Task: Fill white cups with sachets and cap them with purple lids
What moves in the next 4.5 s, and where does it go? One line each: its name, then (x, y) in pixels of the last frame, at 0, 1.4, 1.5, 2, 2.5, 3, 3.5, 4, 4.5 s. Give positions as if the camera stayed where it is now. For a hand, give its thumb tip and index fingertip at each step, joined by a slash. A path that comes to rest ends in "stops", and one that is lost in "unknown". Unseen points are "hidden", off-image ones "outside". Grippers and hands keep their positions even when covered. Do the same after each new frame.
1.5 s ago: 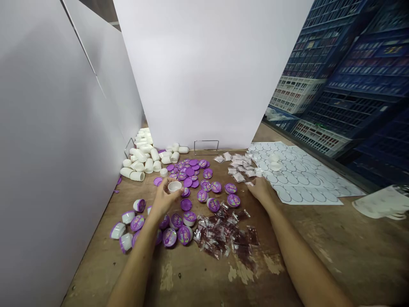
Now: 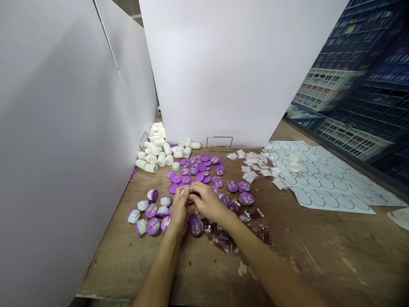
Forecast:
white plastic cup: (185, 193) (189, 195) (191, 194) (197, 190) (221, 188) (240, 186) stops
purple lid: hidden (190, 190) (192, 189) (198, 187) (221, 184) (240, 182) stops
white plastic cup: (176, 166) (176, 166) (176, 166) (176, 166) (170, 157) (198, 182) (202, 193) (204, 201) (202, 204)
left hand: (189, 187)/(190, 190) (190, 191)/(187, 180) (192, 190)/(190, 182) (192, 186)/(190, 183) (180, 167)/(182, 163) (195, 175)/(200, 178) (205, 186)/(204, 187) (204, 189)/(207, 195) (205, 203)/(202, 196)
right hand: (193, 192)/(186, 194) (190, 201)/(186, 188) (194, 197)/(188, 188) (193, 192)/(193, 183) (234, 174)/(233, 175) (253, 179)/(252, 180) (245, 196)/(243, 198) (262, 217)/(262, 217) (260, 217)/(258, 216)

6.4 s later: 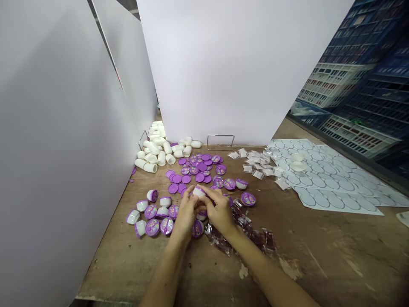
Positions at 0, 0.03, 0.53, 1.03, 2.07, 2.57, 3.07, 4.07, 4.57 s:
white plastic cup: (199, 194) (199, 193) (197, 192) (264, 201) hidden hidden (264, 207) stops
purple lid: (201, 189) (200, 189) (199, 187) (266, 197) hidden hidden (265, 203) stops
white plastic cup: hidden hidden hidden (169, 159) (173, 170) (205, 186) (208, 199) (183, 201) (187, 201)
purple lid: hidden hidden hidden hidden hidden hidden hidden (197, 174) (187, 197)
white powder sachet: hidden hidden hidden hidden hidden (223, 170) (207, 197) hidden hidden
left hand: (199, 193)/(197, 186) (200, 193)/(196, 186) (201, 193)/(196, 189) (169, 168)/(171, 163) (176, 172)/(177, 166) (199, 180)/(202, 176) (209, 193)/(208, 189) (187, 192)/(187, 190) (185, 191)/(184, 191)
right hand: (202, 196)/(193, 186) (202, 195)/(195, 185) (203, 196)/(194, 185) (259, 201)/(262, 193) (207, 160)/(209, 164) (224, 168)/(223, 167) (241, 211)/(240, 212) (199, 179)/(194, 176) (195, 206)/(186, 199)

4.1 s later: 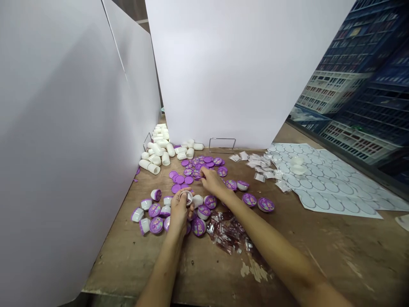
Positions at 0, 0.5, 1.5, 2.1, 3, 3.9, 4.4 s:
white plastic cup: (188, 199) (191, 198) (199, 195) (207, 191) (255, 212) (263, 220) (263, 220)
purple lid: (200, 174) (192, 194) (202, 194) (209, 187) (259, 209) (264, 217) (264, 217)
white plastic cup: hidden hidden hidden hidden hidden (178, 169) (196, 172)
left hand: (190, 190)/(190, 189) (189, 190)/(188, 190) (199, 193)/(199, 185) (207, 195)/(204, 188) (182, 174)/(182, 174) (178, 172)/(179, 164) (175, 171)/(173, 165)
right hand: (202, 180)/(197, 176) (199, 203)/(190, 196) (206, 199)/(200, 187) (207, 196)/(204, 185) (249, 212)/(248, 199) (179, 166)/(175, 169) (200, 170)/(199, 171)

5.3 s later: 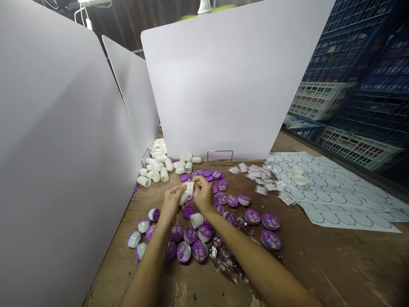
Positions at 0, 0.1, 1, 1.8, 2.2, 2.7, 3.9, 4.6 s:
white plastic cup: (183, 197) (171, 193) (162, 202) (167, 208) (158, 219) (167, 203) (189, 205) (192, 212)
white plastic cup: (190, 188) (201, 179) (191, 203) stops
left hand: (184, 184)/(183, 193) (171, 183)/(171, 190) (157, 190)/(162, 196) (161, 196)/(167, 205) (150, 219)/(153, 213) (160, 199)/(163, 195) (188, 197)/(192, 196) (197, 208)/(195, 195)
right hand: (196, 184)/(192, 183) (198, 184)/(195, 182) (205, 198)/(204, 197) (165, 210)/(175, 214) (157, 224)/(166, 233) (170, 203)/(178, 216) (244, 187)/(242, 187) (241, 237)/(238, 236)

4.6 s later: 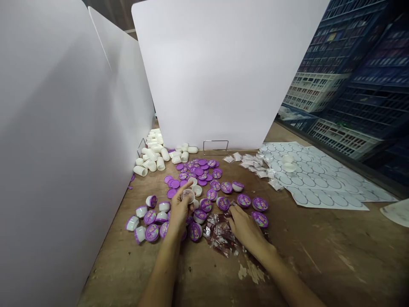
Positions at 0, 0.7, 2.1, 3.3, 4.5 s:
left hand: (192, 192)/(190, 181) (191, 192)/(195, 187) (188, 192)/(187, 184) (190, 196)/(187, 180) (194, 173)/(194, 178)
right hand: (232, 218)/(230, 217) (194, 187)/(189, 190) (189, 190)/(183, 192) (194, 199)/(182, 191) (198, 181)/(192, 170)

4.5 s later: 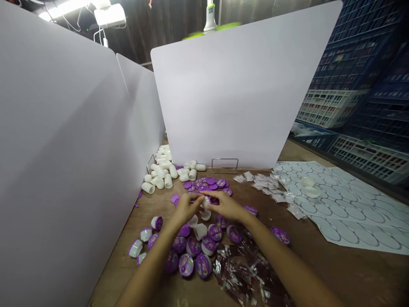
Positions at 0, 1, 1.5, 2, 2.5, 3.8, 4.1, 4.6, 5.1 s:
white plastic cup: hidden (167, 191) (162, 193) (166, 190) (172, 189) (163, 211) (190, 210) (197, 217) (203, 224)
white powder sachet: hidden hidden hidden hidden hidden hidden (241, 176) (199, 216) (204, 225)
left hand: (203, 195)/(202, 200) (163, 192)/(162, 192) (164, 193)/(161, 191) unknown
right hand: (207, 204)/(201, 191) (173, 191)/(169, 184) (170, 189)/(167, 184) (168, 195)/(166, 186) (172, 193)/(175, 185) (230, 176)/(233, 175) (237, 180)/(233, 174) (212, 220)/(204, 218) (256, 241)/(253, 242)

